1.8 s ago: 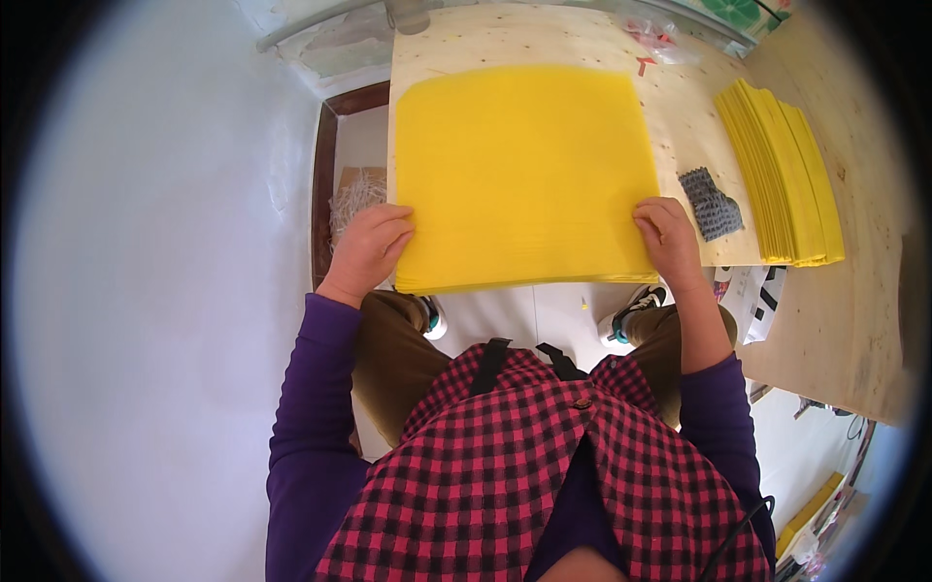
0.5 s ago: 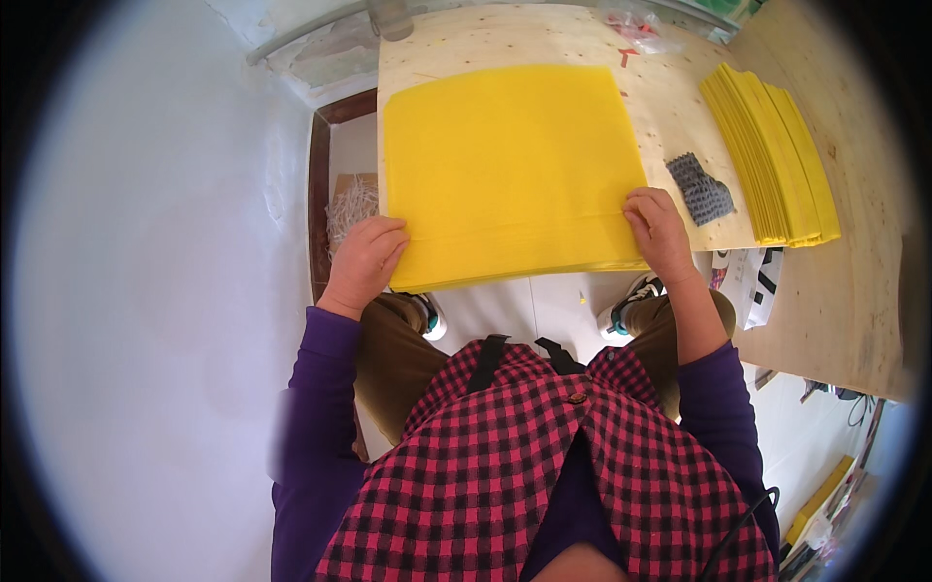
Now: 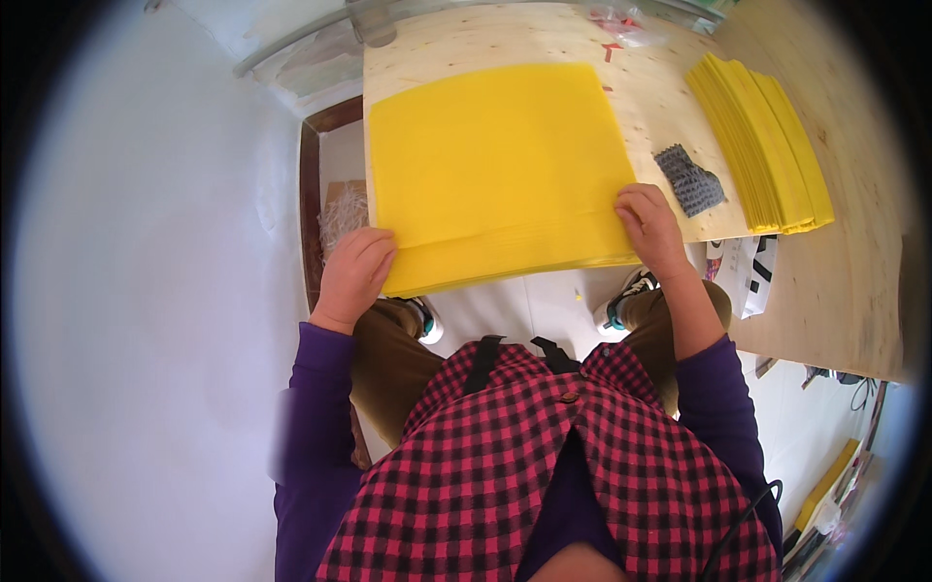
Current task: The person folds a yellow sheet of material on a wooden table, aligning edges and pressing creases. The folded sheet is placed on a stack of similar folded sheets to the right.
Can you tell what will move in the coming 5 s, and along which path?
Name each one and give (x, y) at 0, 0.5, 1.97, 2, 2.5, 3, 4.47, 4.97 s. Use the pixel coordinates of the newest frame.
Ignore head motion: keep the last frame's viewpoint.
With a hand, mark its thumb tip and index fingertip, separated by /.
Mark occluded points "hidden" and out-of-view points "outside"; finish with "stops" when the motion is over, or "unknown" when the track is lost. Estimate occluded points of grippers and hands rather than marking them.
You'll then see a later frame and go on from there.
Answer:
left hand: (390, 253)/(390, 243) (370, 223)/(362, 197) (479, 213)/(479, 175) (502, 217)/(505, 179) (583, 236)/(584, 195) (581, 238)/(583, 196) unknown
right hand: (622, 210)/(623, 204) (661, 170)/(651, 157) (625, 239)/(640, 203) (625, 239)/(640, 203) (619, 243)/(631, 208) stops

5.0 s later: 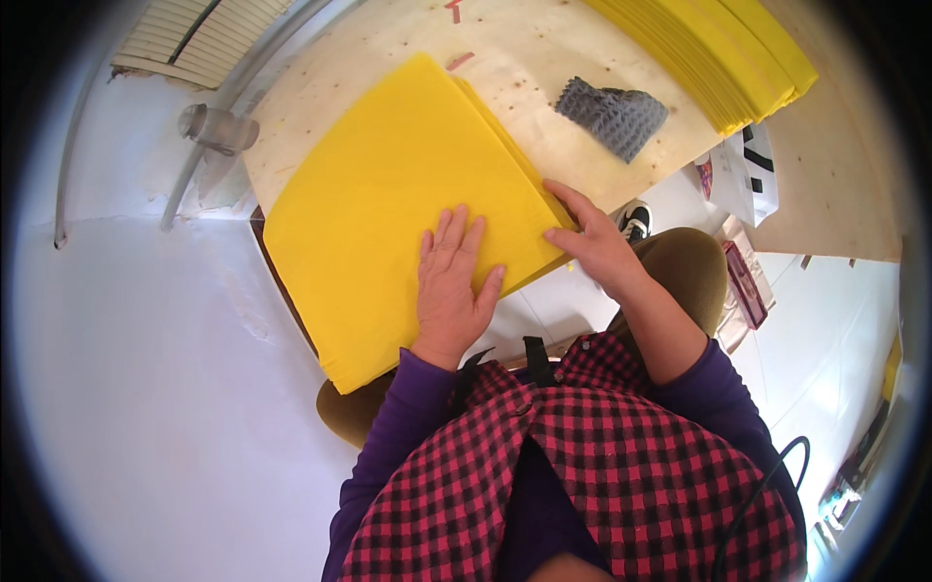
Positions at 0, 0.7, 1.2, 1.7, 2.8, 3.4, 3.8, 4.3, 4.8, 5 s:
gray textured cloth: (615, 118) (615, 118) (598, 113) (598, 127) (614, 133) (614, 133) (614, 133) (607, 120) (613, 132) (613, 132)
left hand: (498, 268)/(477, 219) (497, 262)/(480, 217) (474, 248)/(476, 217) (469, 246)/(467, 214) (473, 244)/(474, 214) (473, 244)/(472, 212) (485, 251)/(475, 212) (470, 246)/(468, 210) stops
right hand: (547, 233)/(546, 186) (530, 208)/(520, 197) (603, 118)/(604, 101) (604, 107)/(602, 106) (534, 193)/(538, 185) (523, 185)/(519, 177) (505, 181)/(496, 164) (594, 135)/(596, 125) (570, 171)/(566, 158) (554, 218)/(545, 204)

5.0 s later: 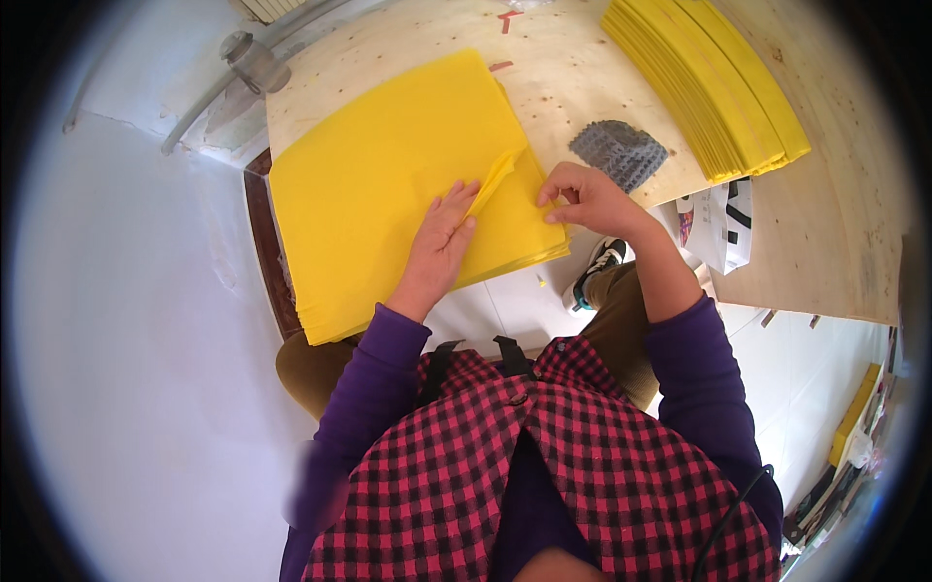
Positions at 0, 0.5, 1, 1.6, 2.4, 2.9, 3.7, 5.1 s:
left hand: (472, 220)/(475, 190) (476, 223)/(479, 190) (492, 237)/(485, 192) (470, 221)/(474, 188) stops
right hand: (552, 217)/(547, 202) (538, 194)/(542, 186) (527, 186)/(530, 178) (556, 221)/(552, 205) (533, 188)/(537, 180) (532, 187)/(533, 180) (536, 182)/(527, 165) (602, 153)/(606, 156)

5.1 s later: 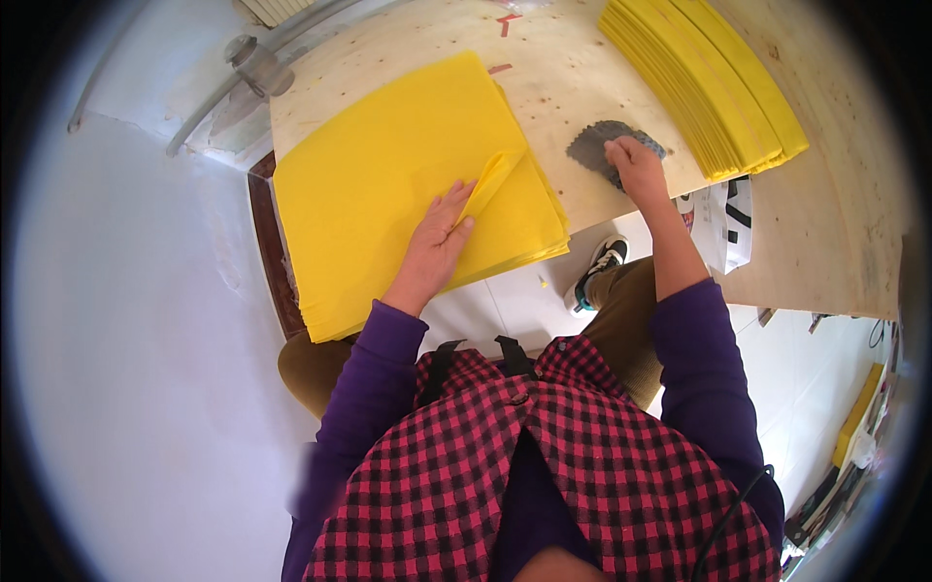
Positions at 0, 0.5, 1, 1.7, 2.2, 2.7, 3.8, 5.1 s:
right hand: (599, 154)/(604, 156) (545, 218)/(545, 207) (530, 195)/(534, 187) (521, 180)/(519, 182) (549, 173)/(547, 167) (544, 222)/(546, 211) (553, 213)/(522, 193) (521, 194)/(525, 195)

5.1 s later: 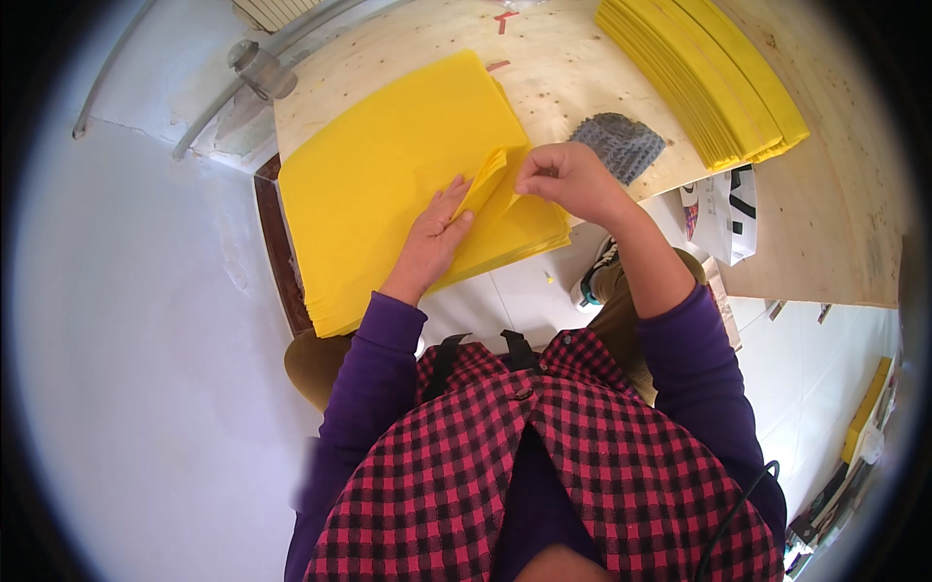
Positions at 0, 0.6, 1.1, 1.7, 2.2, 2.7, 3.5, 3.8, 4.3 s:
right hand: (521, 186)/(525, 188) (499, 170)/(504, 170) (518, 145)/(517, 140) (612, 153)/(621, 156) (562, 213)/(556, 197) (542, 194)/(544, 187) (525, 185)/(525, 184) (525, 184)/(522, 180) (513, 168)/(506, 166)

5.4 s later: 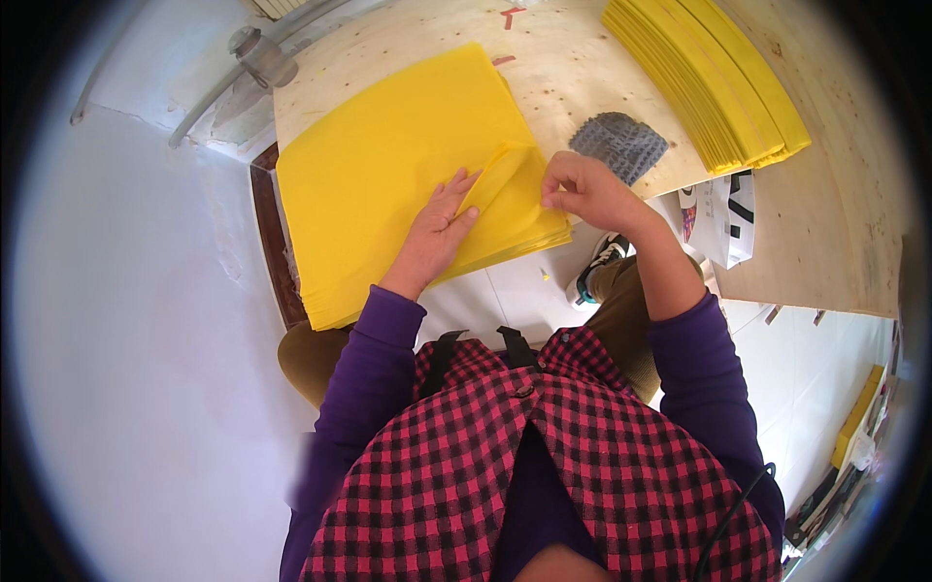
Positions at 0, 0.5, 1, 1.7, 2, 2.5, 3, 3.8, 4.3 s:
left hand: (475, 212)/(478, 177) (499, 242)/(490, 185) (478, 219)/(484, 186) (477, 217)/(486, 184) (477, 216)/(485, 184) (477, 216)/(484, 183) (487, 226)/(492, 189) (470, 235)/(485, 191) (319, 293)/(310, 264)
right hand: (549, 202)/(553, 195) (522, 177)/(531, 167) (559, 189)/(558, 179) (615, 146)/(621, 137) (618, 138)/(622, 139) (552, 217)/(552, 205) (542, 189)/(547, 178) (535, 182)/(518, 171) (536, 185)/(528, 175)

